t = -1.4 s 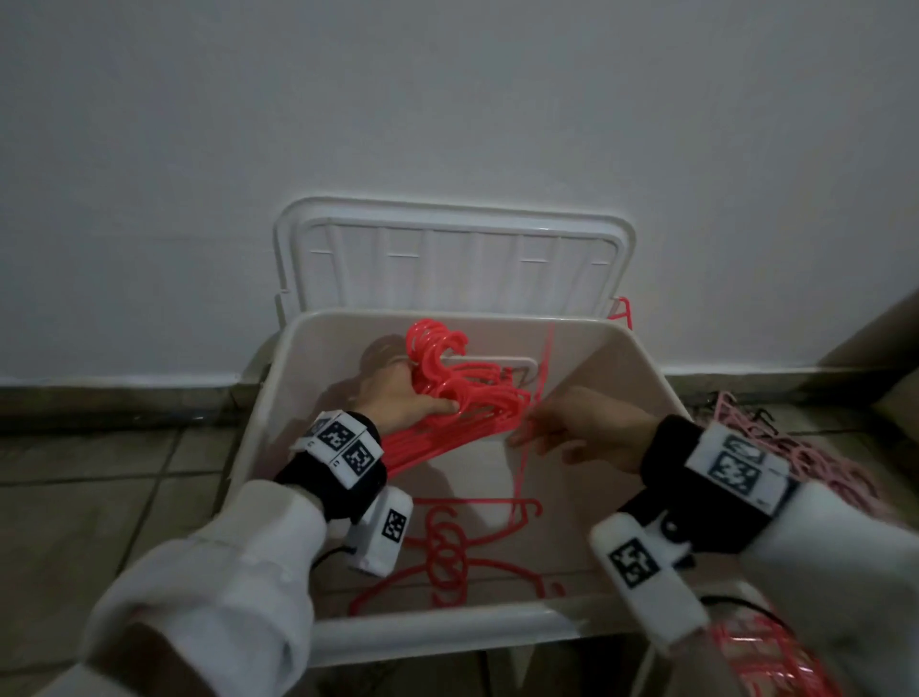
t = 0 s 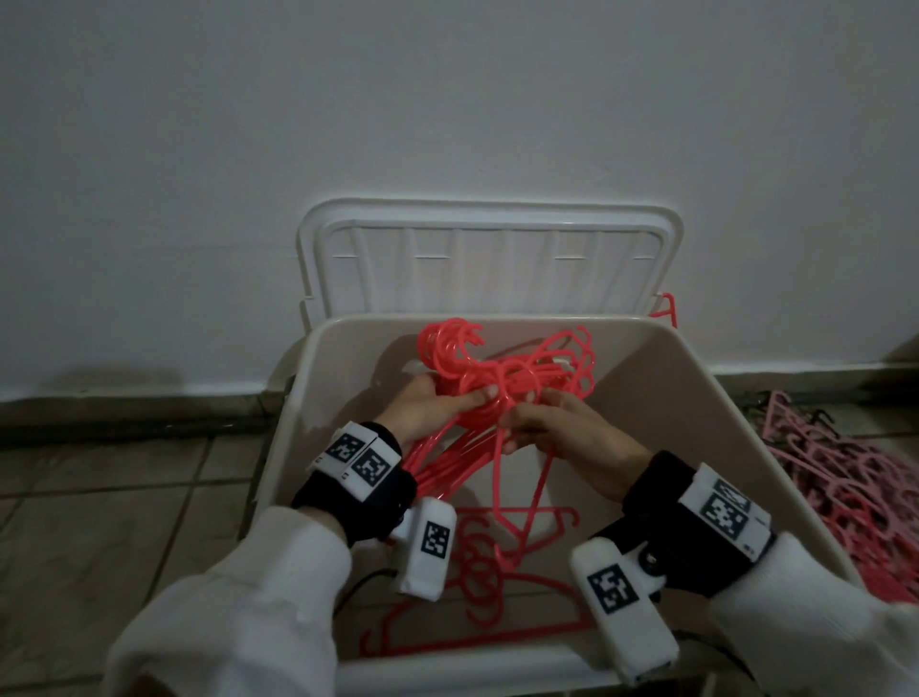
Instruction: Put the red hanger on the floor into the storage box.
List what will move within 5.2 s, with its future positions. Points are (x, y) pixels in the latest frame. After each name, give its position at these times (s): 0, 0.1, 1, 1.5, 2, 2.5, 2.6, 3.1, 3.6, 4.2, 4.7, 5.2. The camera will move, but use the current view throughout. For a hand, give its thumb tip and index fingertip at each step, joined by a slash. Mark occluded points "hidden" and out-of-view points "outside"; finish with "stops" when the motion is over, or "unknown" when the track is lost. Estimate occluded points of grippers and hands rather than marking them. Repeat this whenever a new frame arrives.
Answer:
stack of red hangers: (467, 402) (467, 402) (481, 401) (486, 392) (481, 395) (492, 394) (490, 393) (488, 386) (487, 392) (483, 396) stops
red plastic hanger: (528, 446) (537, 460) (516, 423) (500, 406) hidden hidden hidden hidden hidden hidden hidden hidden
red plastic hanger: (485, 535) (485, 535) (485, 535) (485, 535) (485, 535) (470, 533) (473, 530) (541, 479) (642, 451) (671, 441) (745, 405) (627, 404)
left hand: (500, 391)/(491, 385) (510, 393)/(493, 382) (515, 391)/(496, 379) (502, 411)/(489, 403) (475, 387)/(463, 385) (480, 384)/(464, 383) (479, 382)/(464, 380) (481, 382)/(465, 376) (485, 386)/(462, 381) (484, 388)/(460, 385) (492, 389)/(466, 386) (482, 392)/(461, 384)
right hand: (499, 416)/(503, 419) (507, 419)/(510, 426) (489, 418)/(493, 428) (486, 407)/(480, 424) (515, 456)/(530, 471) (494, 547)/(485, 533) (500, 529)/(489, 519) (537, 463)/(540, 454) (658, 443)/(636, 456) (632, 434)/(635, 451) (694, 411)/(682, 414) (578, 389)/(593, 410)

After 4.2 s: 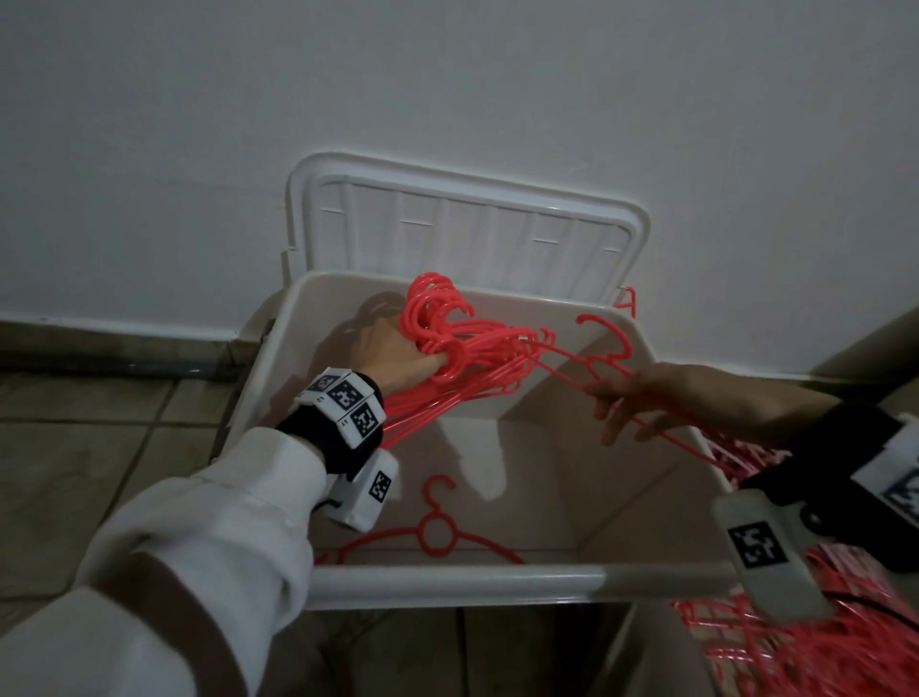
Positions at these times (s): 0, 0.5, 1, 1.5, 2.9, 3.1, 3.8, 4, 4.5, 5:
stack of red hangers: (452, 359) (453, 360) (452, 363) (445, 362) (461, 366) (473, 362) (466, 369) (465, 368) (456, 371) (461, 390)
red plastic hanger: (610, 391) (673, 368) (580, 368) (479, 386) hidden hidden hidden hidden hidden hidden
red plastic hanger: (437, 546) (437, 546) (437, 546) (437, 546) (437, 546) (437, 546) (439, 515) (465, 498) (488, 394) (478, 423)
left hand: (454, 351)/(431, 347) (462, 351)/(437, 348) (452, 354)/(433, 347) (449, 353)/(433, 350) (471, 390)/(467, 360) (469, 388)/(457, 356) (458, 392)/(451, 364) (456, 394)/(451, 362) (463, 396)/(459, 361) (474, 415)/(479, 372)
right hand: (581, 392)/(582, 412) (636, 380)/(627, 384) (539, 357)/(551, 378) (477, 383)/(486, 381) (484, 481)/(476, 487) (472, 505)/(471, 502) (450, 484)/(436, 489) (479, 461)/(466, 475) (488, 369)/(494, 336) (477, 393)/(481, 331)

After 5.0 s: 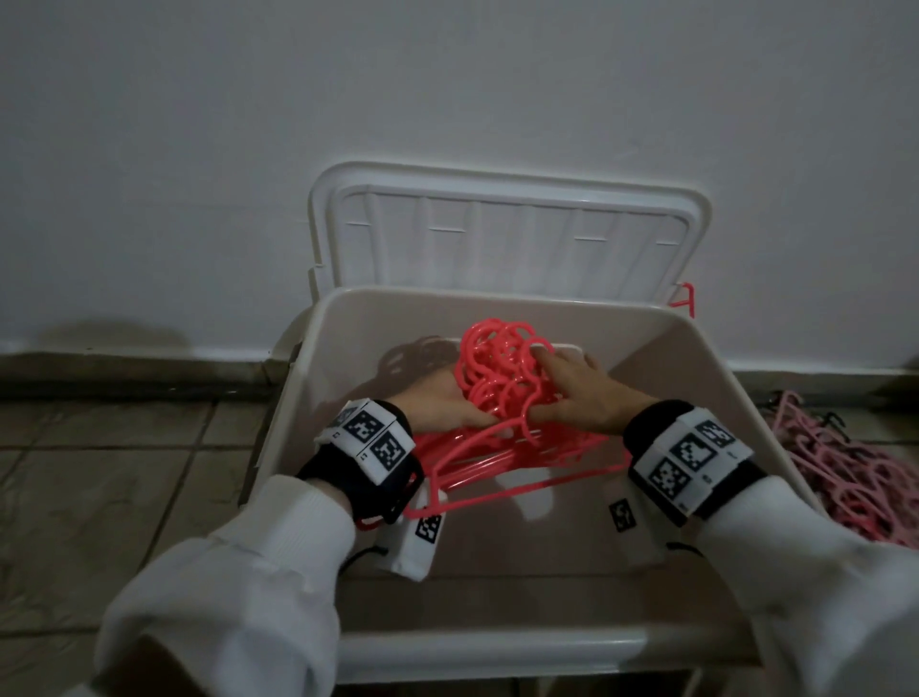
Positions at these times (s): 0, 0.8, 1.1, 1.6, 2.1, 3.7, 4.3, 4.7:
stack of red hangers: (503, 410) (530, 484) (517, 498) (521, 514) (525, 497) (550, 463) (559, 455) (557, 452)
left hand: (519, 439)/(522, 389) (533, 486)/(535, 463) (465, 425)/(454, 418) (449, 517)/(462, 468) (469, 526)/(484, 442) (506, 481)/(511, 466) (498, 460)/(510, 456) (480, 438)/(487, 440)
right hand: (521, 413)/(523, 343) (537, 471)/(541, 461) (544, 485)/(550, 461) (526, 483)/(548, 484) (535, 472)/(553, 479) (554, 509)/(585, 441) (580, 469)/(592, 467) (542, 551)/(562, 553)

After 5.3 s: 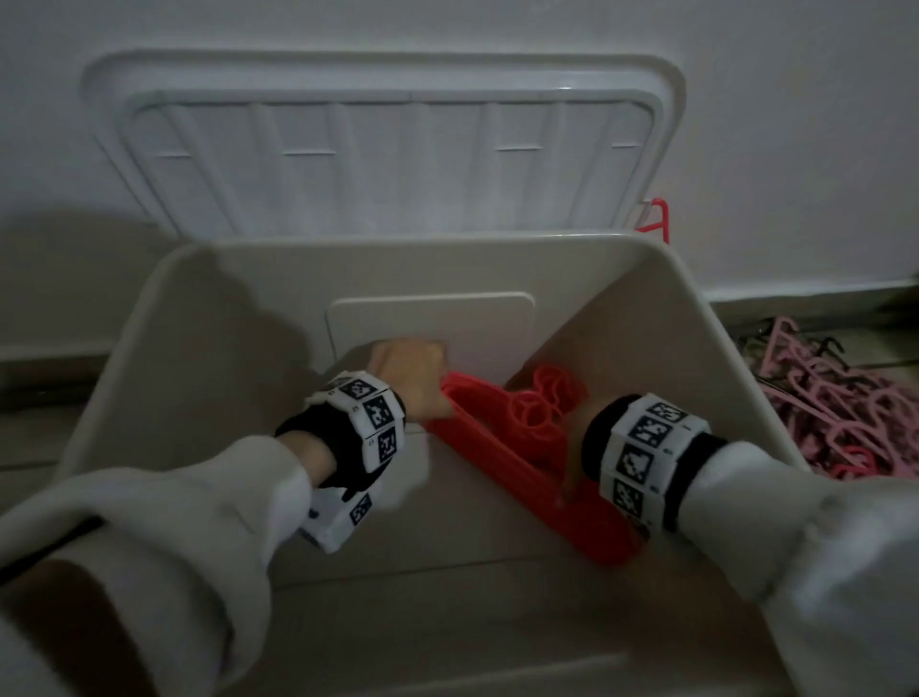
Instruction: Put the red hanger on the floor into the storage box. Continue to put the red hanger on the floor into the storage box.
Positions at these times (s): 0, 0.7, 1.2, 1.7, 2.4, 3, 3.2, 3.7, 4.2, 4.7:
stack of red hangers: (524, 446) (519, 437) (514, 431) (542, 437) stops
left hand: (452, 403)/(444, 372) (480, 446)/(516, 385) (476, 429)/(513, 385) (548, 369)/(536, 360) outside (800, 547)/(780, 468) (808, 535)/(794, 472) (888, 639)/(831, 544) (886, 631)/(816, 506) (885, 579)/(772, 507)
right hand: (538, 464)/(541, 410) (507, 487)/(549, 421) (517, 449)/(543, 408) (598, 367)/(592, 347) outside outside outside outside outside outside

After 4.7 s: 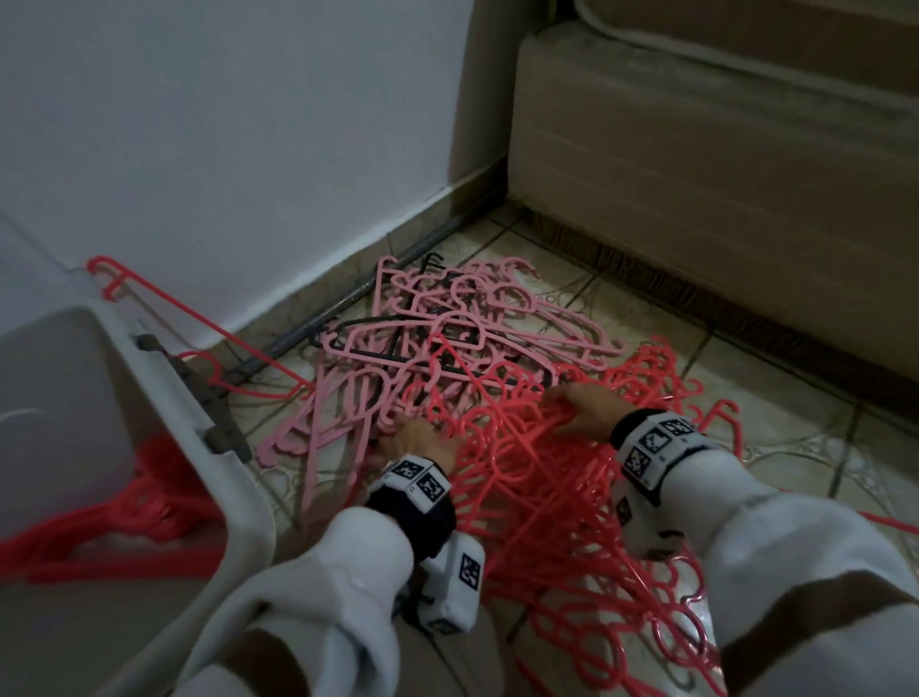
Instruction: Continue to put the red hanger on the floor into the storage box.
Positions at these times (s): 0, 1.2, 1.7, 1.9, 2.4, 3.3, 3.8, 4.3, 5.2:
tangled bunch of red hangers: (510, 446) (488, 450) (500, 448) (506, 464) (497, 424) (524, 389) (561, 375) (600, 321) outside
left hand: (474, 427)/(408, 423) (435, 387)/(448, 375) (498, 462)/(480, 448) (505, 524)/(473, 476) (489, 445)/(470, 426) (514, 434)/(493, 391) (554, 418)/(514, 355) (582, 384)/(559, 340) outside
right hand: (546, 431)/(542, 403) (491, 438)/(496, 411) (506, 445)/(505, 415) (521, 504)/(522, 428) (502, 441)/(510, 387) (533, 407)/(559, 376) (569, 381)/(608, 356) (613, 335)/(668, 332) unknown

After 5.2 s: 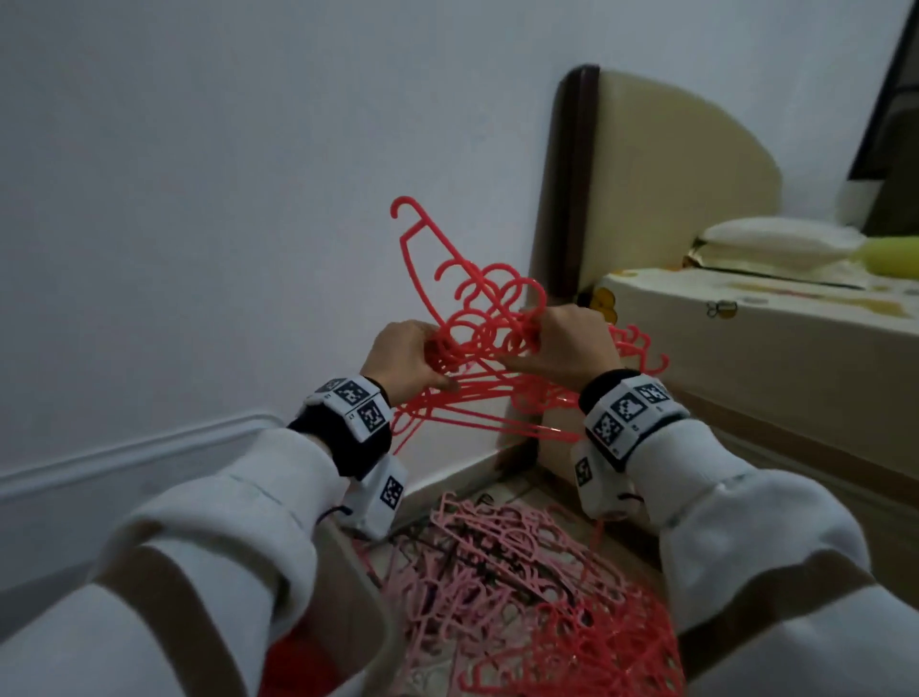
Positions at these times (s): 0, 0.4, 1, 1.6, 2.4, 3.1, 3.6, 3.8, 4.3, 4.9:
tangled bunch of red hangers: (488, 352) (323, 285) (62, 403) (205, 576) outside stops
red plastic hanger: (326, 515) (326, 515) (326, 515) (326, 515) (311, 473) (291, 422) (117, 505) (167, 610) outside outside
left hand: (460, 389)/(457, 353) (285, 322)/(279, 286) (8, 477)/outside (122, 620)/(117, 565) (210, 618)/(223, 583) (180, 600)/(205, 582) (41, 660)/(58, 643) (21, 686)/(32, 681) outside outside/(81, 670)
right hand: (490, 348)/(525, 345) (312, 273)/(347, 263) (19, 407)/(94, 382) (190, 572)/(224, 554) (303, 475)/(314, 480) (281, 378)/(274, 377) (185, 391)/(180, 383) (206, 526)/(211, 510) (178, 658)/(171, 652) (186, 653)/(177, 652)

